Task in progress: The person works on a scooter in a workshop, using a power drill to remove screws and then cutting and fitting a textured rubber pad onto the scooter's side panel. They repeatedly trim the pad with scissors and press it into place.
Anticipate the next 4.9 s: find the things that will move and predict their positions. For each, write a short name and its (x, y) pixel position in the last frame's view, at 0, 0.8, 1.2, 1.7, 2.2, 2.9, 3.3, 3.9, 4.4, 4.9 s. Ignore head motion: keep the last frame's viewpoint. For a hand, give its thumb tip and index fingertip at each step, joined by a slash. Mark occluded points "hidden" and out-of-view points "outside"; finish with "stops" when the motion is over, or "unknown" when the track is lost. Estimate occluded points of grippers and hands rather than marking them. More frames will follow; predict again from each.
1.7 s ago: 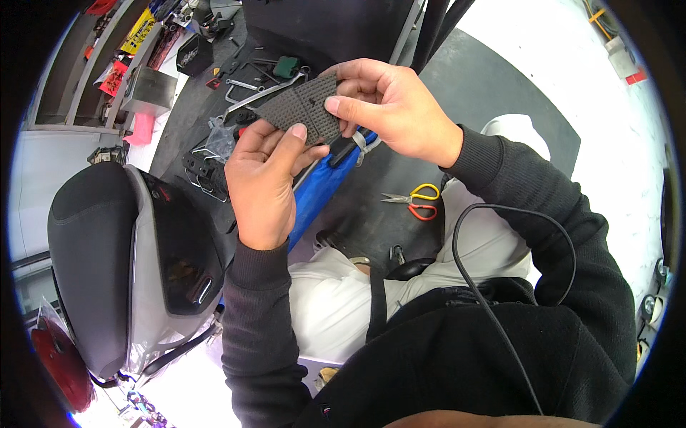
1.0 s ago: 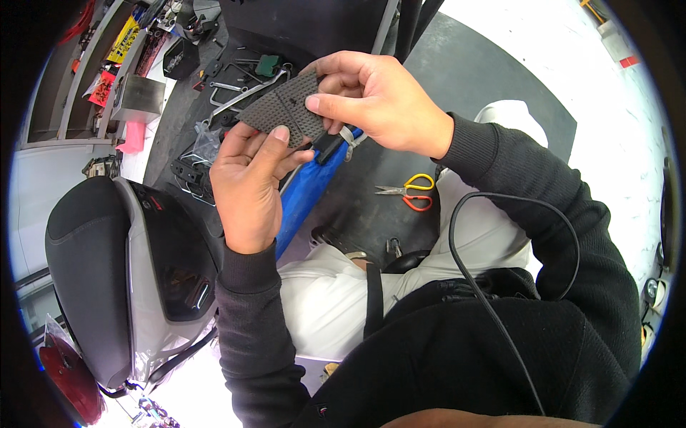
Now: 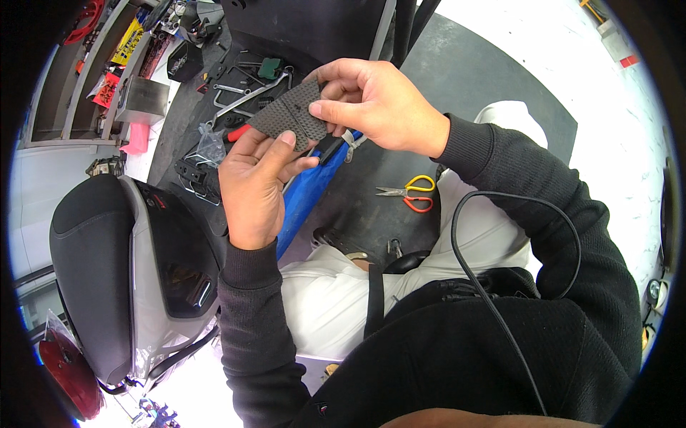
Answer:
scissors with orange and yellow handles: (406, 193) (406, 193) (406, 193) (406, 193) (406, 193) (406, 193) (406, 197) (404, 196) (379, 175) (359, 196)
textured rubber pad with rounded end: (303, 111) (305, 110) (304, 110) (305, 112) (306, 118) (273, 131) (247, 169) (236, 193) (285, 164) (292, 169)
angular textured rubber piece: (271, 121) (273, 122) (273, 122) (274, 124) (275, 125) (240, 135) (213, 184) (199, 194) (233, 175) (237, 181)
left hand: (288, 134)/(287, 116) (290, 135)/(291, 120) (291, 134)/(292, 119) (291, 135)/(291, 119) (291, 130)/(293, 118) (264, 133)/(274, 120) (233, 174)/(234, 168) (218, 177)/(221, 173) (276, 169)/(277, 180) (281, 177)/(284, 176)

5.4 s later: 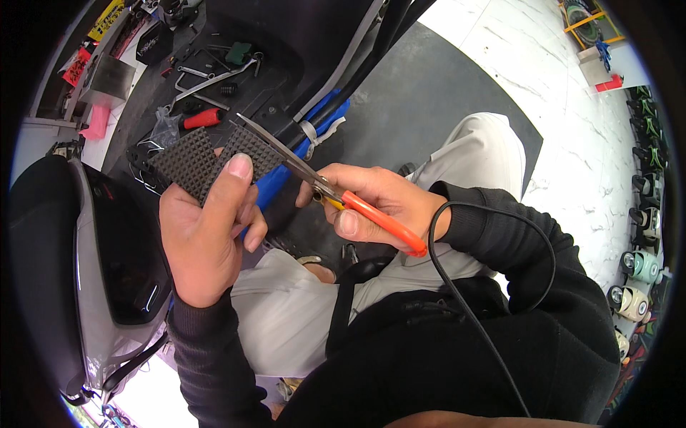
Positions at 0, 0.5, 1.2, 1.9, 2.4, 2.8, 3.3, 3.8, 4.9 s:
scissors with orange and yellow handles: (330, 193) (329, 190) (329, 187) (330, 187) (330, 187) (330, 188) (331, 191) (334, 191) (347, 200)
textured rubber pad with rounded end: (252, 153) (251, 151) (254, 148) (256, 149) (258, 149) (258, 150) (259, 152) (262, 152) (296, 173)
angular textured rubber piece: (188, 163) (190, 160) (197, 158) (199, 158) (201, 159) (201, 158) (202, 158) (204, 156) (236, 170)
left hand: (242, 159)/(246, 172) (236, 151)/(237, 183) (246, 155)/(237, 206) (247, 152)/(240, 201) (249, 154)/(244, 195) (251, 154)/(247, 192) (252, 158)/(241, 200) (255, 158)/(248, 193) (293, 181)/(293, 199)
right hand: (330, 229)/(306, 205) (329, 225)/(306, 205) (326, 221)/(302, 198) (328, 221)/(303, 196) (327, 220)/(303, 196) (327, 224)/(308, 200) (324, 227)/(312, 198) (325, 224)/(317, 200) (338, 229)/(326, 204)

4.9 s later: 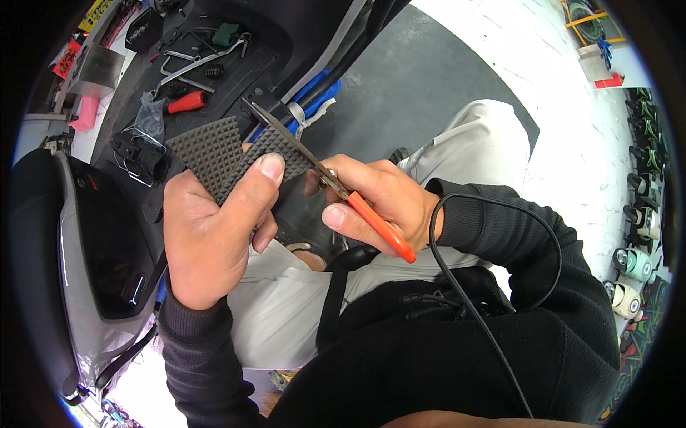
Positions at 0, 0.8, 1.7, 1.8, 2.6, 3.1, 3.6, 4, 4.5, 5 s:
scissors with orange and yellow handles: (336, 185) (331, 179) (333, 179) (331, 172) (366, 97) (373, 97) (334, 160) (329, 175) stops
textured rubber pad with rounded end: (278, 155) (275, 154) (298, 159) (313, 167) (298, 144) (301, 126) (255, 121) stops
angular textured rubber piece: (211, 153) (211, 148) (234, 148) (252, 156) (219, 142) (261, 164) (212, 164) stops
left hand: (273, 164)/(275, 183) (262, 150)/(268, 167) (293, 153)/(294, 168) (300, 157)/(298, 171) (236, 117)/(265, 137) (301, 139)/(298, 138) (250, 127)/(253, 144) (247, 127)/(254, 146) (246, 128)/(247, 153) (248, 129)/(249, 155)
right hand: (324, 216)/(312, 189) (324, 206)/(318, 188) (320, 204)/(324, 191) (317, 195)/(327, 184) (329, 144)/(325, 97) (330, 137)/(332, 90) (333, 179)/(308, 178) (330, 201)/(301, 190) (327, 205)/(299, 187) (325, 210)/(306, 188)

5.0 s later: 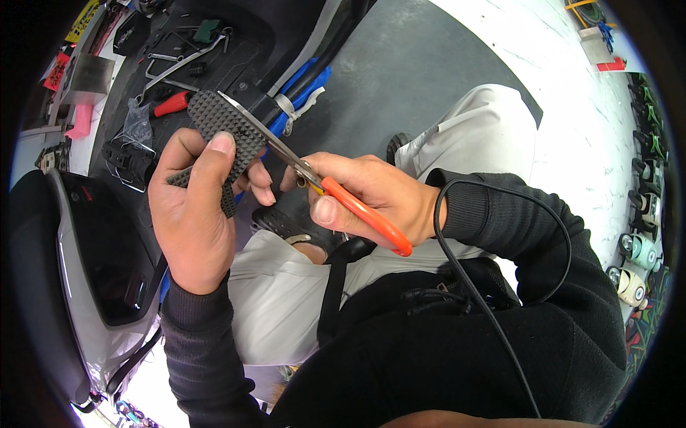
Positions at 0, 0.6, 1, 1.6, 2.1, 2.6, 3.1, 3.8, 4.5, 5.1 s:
scissors with orange and yellow handles: (312, 177) (321, 188) (323, 192) (325, 184) (326, 190) (325, 179) (328, 184) (329, 180) (322, 174) (321, 135)
textured rubber pad with rounded end: (227, 126) (235, 130) (237, 132) (253, 138) (254, 142) (270, 153) (277, 153) (292, 164) (276, 156) (175, 119)
angular textured rubber piece: (185, 180) (188, 183) (188, 185) (205, 181) (204, 184) (221, 186) (226, 185) (240, 185) (223, 172) hidden
left hand: (220, 135)/(225, 161) (227, 138)/(230, 163) (226, 141)/(231, 164) (249, 146)/(249, 169) (248, 148)/(253, 170) (272, 160)/(271, 181) (275, 159)/(279, 178) (284, 149)/(287, 182) (268, 133)/(277, 168) (190, 112)/(187, 120)
right hand: (308, 214)/(292, 187) (312, 225)/(296, 198) (313, 229)/(300, 203) (313, 219)/(300, 192) (310, 225)/(309, 199) (313, 211)/(299, 195) (313, 214)/(299, 195) (311, 210)/(308, 188) (309, 199)/(316, 184) (311, 150)/(312, 166)

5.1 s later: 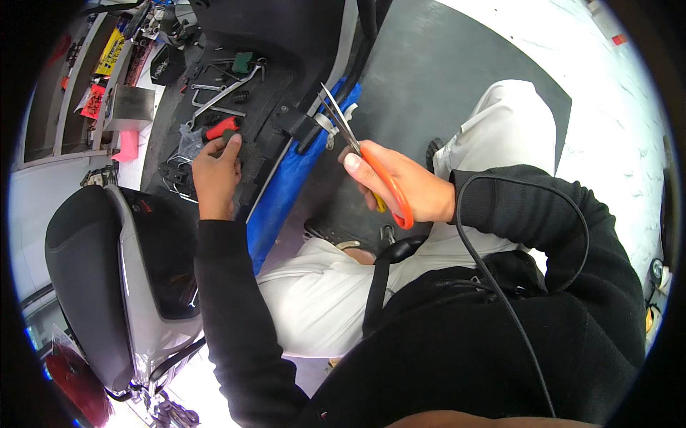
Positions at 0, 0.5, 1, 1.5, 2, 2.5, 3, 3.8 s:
scissors with orange and yellow handles: (355, 147) (356, 150) (355, 147) (349, 170) (361, 154) (359, 160) (347, 174) (391, 204)
textured rubber pad with rounded end: (227, 141) (226, 162) (262, 154) (281, 136) (275, 119) (270, 132) (244, 150) (219, 146)
left hand: (239, 134)/(237, 141) (213, 136)/(222, 125) (258, 143)/(256, 127) (268, 139)/(276, 120) (278, 117)/(286, 107) (278, 137)/(267, 120) (240, 150)/(246, 125) (218, 148)/(222, 136)
right hand: (347, 160)/(351, 174) (349, 167)/(348, 174) (349, 160)/(343, 167) (359, 172)/(346, 168) (369, 147)/(359, 154) (362, 160)/(357, 165) (347, 190)/(350, 179) (403, 207)/(399, 201)

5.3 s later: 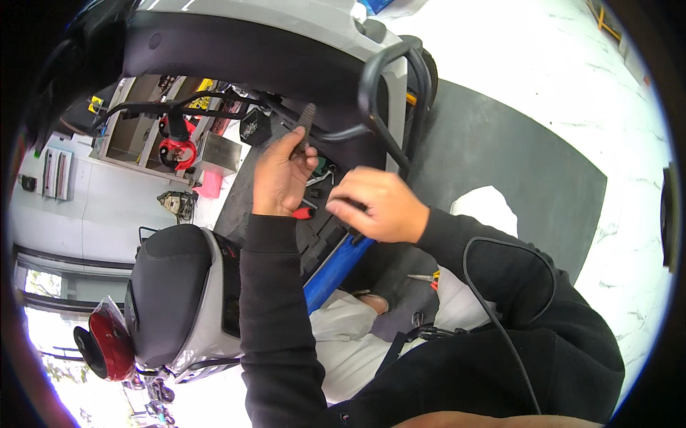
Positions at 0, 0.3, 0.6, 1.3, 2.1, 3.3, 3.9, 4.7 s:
textured rubber pad with rounded end: (304, 126) (307, 123) (313, 126) (322, 121) (324, 122) (304, 129) (307, 130) (315, 125)
left hand: (297, 131)/(301, 135) (302, 127)/(306, 131) (303, 124)/(306, 125) (316, 123)/(325, 130) (312, 113)/(323, 113) (303, 118)/(306, 120) (311, 117)/(312, 116) (318, 103)/(318, 101)
right hand: (334, 209)/(336, 199) (318, 122)/(325, 106) (321, 119)/(331, 109) (319, 112)/(335, 108) (373, 104)/(361, 97) (356, 283)/(356, 278) (367, 277)/(367, 270) (375, 279)/(376, 267)

